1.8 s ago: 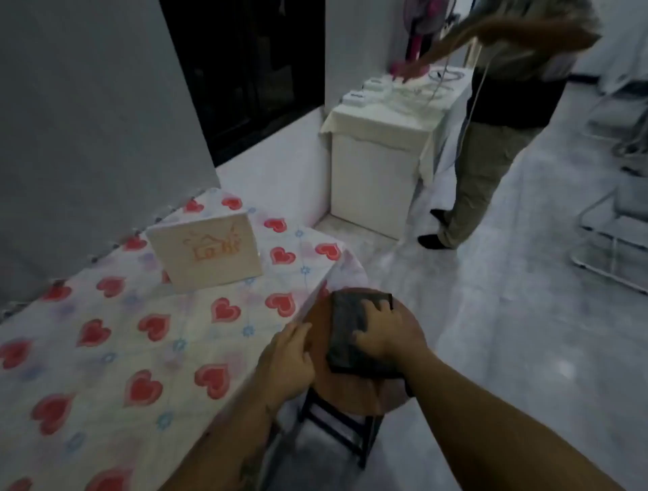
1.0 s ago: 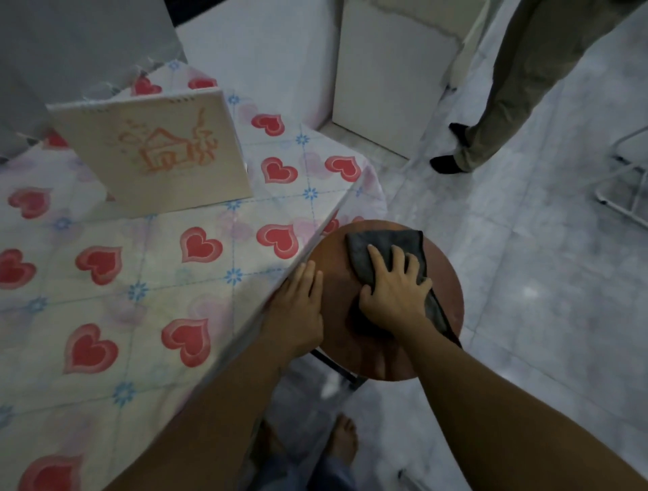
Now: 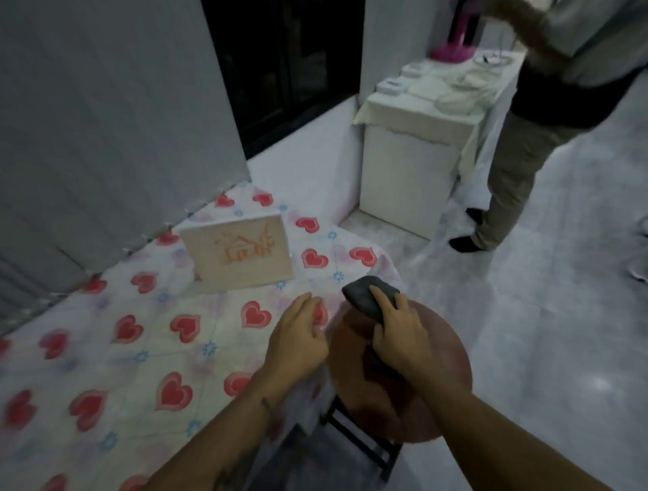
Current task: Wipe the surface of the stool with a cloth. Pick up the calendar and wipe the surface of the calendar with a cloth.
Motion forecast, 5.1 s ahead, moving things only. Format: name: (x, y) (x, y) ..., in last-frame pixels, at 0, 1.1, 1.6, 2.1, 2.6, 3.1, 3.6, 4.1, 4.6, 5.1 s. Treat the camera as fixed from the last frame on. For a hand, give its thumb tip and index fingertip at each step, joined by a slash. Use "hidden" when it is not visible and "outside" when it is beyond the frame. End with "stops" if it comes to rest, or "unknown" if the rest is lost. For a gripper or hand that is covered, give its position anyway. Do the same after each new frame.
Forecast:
dark gray cloth: (377, 314) (275, 220) (274, 223) (266, 203) (261, 234) (208, 250) (73, 289) (8, 319) outside outside
cream spiral-bound desk calendar: (239, 252) (239, 252) (231, 245) (237, 247) (236, 259) (176, 280) (43, 330) outside outside outside
left hand: (315, 325)/(318, 294) (199, 242)/(184, 212) (193, 230)/(196, 202) (176, 214)/(186, 197) (166, 241)/(154, 202) (110, 257)/(65, 203) outside outside outside outside
right hand: (381, 324)/(376, 286) (279, 224)/(275, 190) (279, 226)/(272, 191) (267, 217)/(255, 181) (266, 265)/(241, 232) (200, 261)/(161, 202) (21, 301)/(15, 230) outside outside outside

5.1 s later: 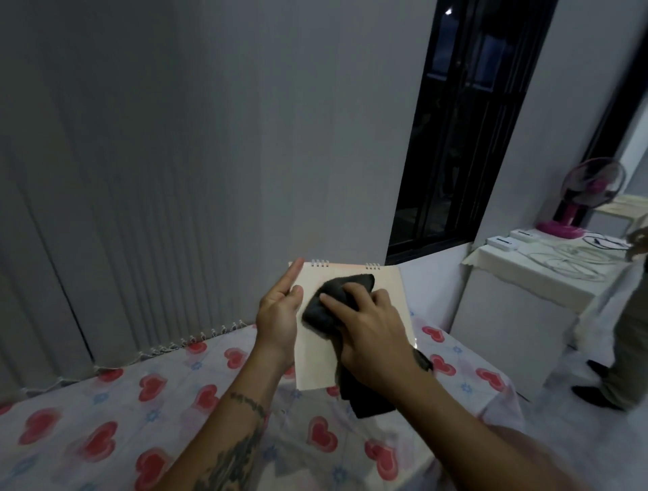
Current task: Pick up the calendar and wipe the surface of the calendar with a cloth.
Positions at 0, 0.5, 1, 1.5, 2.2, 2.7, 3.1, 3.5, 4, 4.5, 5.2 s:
dark gray cloth: (352, 329) (361, 325) (392, 329) (383, 324) (392, 339) (377, 334) (389, 314) (364, 332) (370, 347) (391, 350) (390, 342)
cream spiral-bound desk calendar: (350, 324) (358, 331) (363, 340) (364, 335) (342, 313) (346, 316) (361, 329) (359, 322) (363, 318) (354, 303) (376, 321)
left hand: (298, 288)/(307, 261) (307, 294)/(313, 266) (316, 300)/(321, 274) (321, 293)/(334, 267) (288, 281)/(292, 256) (291, 287)/(296, 260) (312, 296)/(321, 271) (304, 290)/(312, 265) (309, 294)/(314, 269) (296, 283)/(299, 260) (320, 285)/(330, 267)
right hand: (330, 329)/(324, 293) (340, 324)/(334, 289) (377, 314)/(372, 285) (367, 309)/(366, 276) (368, 336)/(359, 305) (357, 326)/(351, 296) (380, 298)/(381, 265) (344, 337)/(335, 307) (353, 350)/(348, 315) (374, 356)/(363, 320) (376, 342)/(374, 312)

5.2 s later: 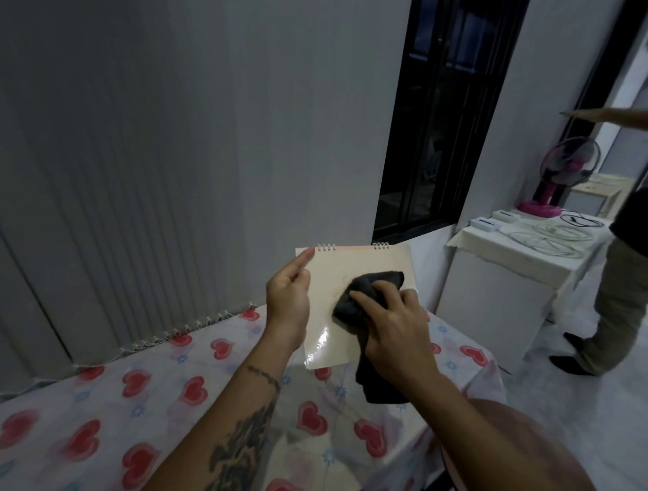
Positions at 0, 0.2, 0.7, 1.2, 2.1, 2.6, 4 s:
dark gray cloth: (375, 324) (391, 315) (385, 327) (396, 321) (367, 318) (367, 338) (376, 324)
cream spiral-bound desk calendar: (359, 304) (365, 305) (349, 310) (333, 300) (352, 319) (349, 305) (341, 290)
left hand: (302, 271)/(312, 251) (316, 273)/(325, 257) (292, 279)/(306, 266) (278, 268)/(292, 257) (301, 280)/(314, 267) (295, 270)/(307, 257) (279, 259)/(294, 248)
right hand: (360, 325)/(358, 295) (382, 299)/(379, 271) (369, 330)/(367, 300) (381, 315)/(380, 284) (345, 319)/(339, 286) (357, 355)/(340, 323) (372, 340)/(354, 303)

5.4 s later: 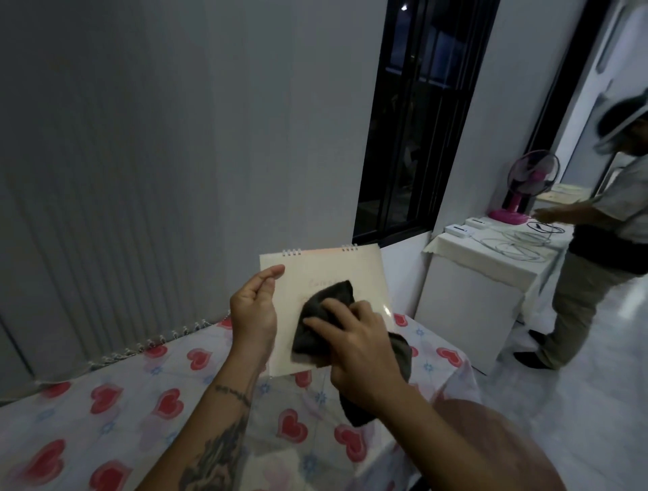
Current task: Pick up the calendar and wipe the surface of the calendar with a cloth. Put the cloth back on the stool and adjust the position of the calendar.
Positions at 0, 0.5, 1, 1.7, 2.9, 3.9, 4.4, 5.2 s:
dark gray cloth: (342, 339) (383, 327) (377, 331) (406, 326) (349, 403) (490, 452) (499, 467) (477, 450)
cream spiral-bound desk calendar: (326, 308) (321, 316) (341, 328) (381, 330) (312, 405) stops
left hand: (269, 278)/(283, 268) (269, 284)/(282, 276) (293, 294)/(309, 286) (334, 307)/(350, 297) (273, 383)/(280, 378) (456, 413)/(457, 404) (458, 441)/(460, 429) (369, 383)/(376, 374)
right hand: (321, 356)/(308, 319) (372, 320)/(364, 289) (367, 323)/(360, 295) (388, 318)/(380, 296) (343, 387)/(339, 367) (478, 433)/(472, 412) (490, 458)/(482, 438) (418, 391)/(412, 373)

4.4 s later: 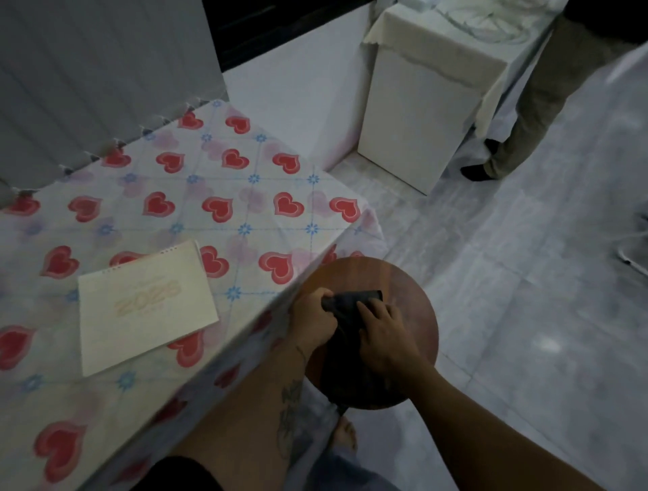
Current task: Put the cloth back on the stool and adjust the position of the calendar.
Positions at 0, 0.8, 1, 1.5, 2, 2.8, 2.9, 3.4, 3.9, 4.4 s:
dark gray cloth: (359, 344) (340, 330) (340, 330) (340, 330) (340, 330) (340, 330) (340, 330) hidden hidden hidden
cream spiral-bound desk calendar: (147, 306) (147, 306) (156, 302) (175, 302) (154, 291) (127, 269) (124, 275) (112, 273) (61, 220) (44, 162)
left hand: (327, 316)/(334, 300) (187, 287)/(202, 271) (108, 294)/(114, 273) (96, 293)/(90, 273) (62, 281)/(57, 260) outside outside outside outside outside
right hand: (356, 332)/(359, 305) (262, 284)/(266, 255) (202, 280)/(205, 257) (170, 273)/(187, 243) (155, 254)/(158, 232) (131, 222)/(142, 183) (129, 224)/(138, 189) (112, 217)/(120, 187) (68, 169)/(73, 127) (49, 98)/(47, 73)

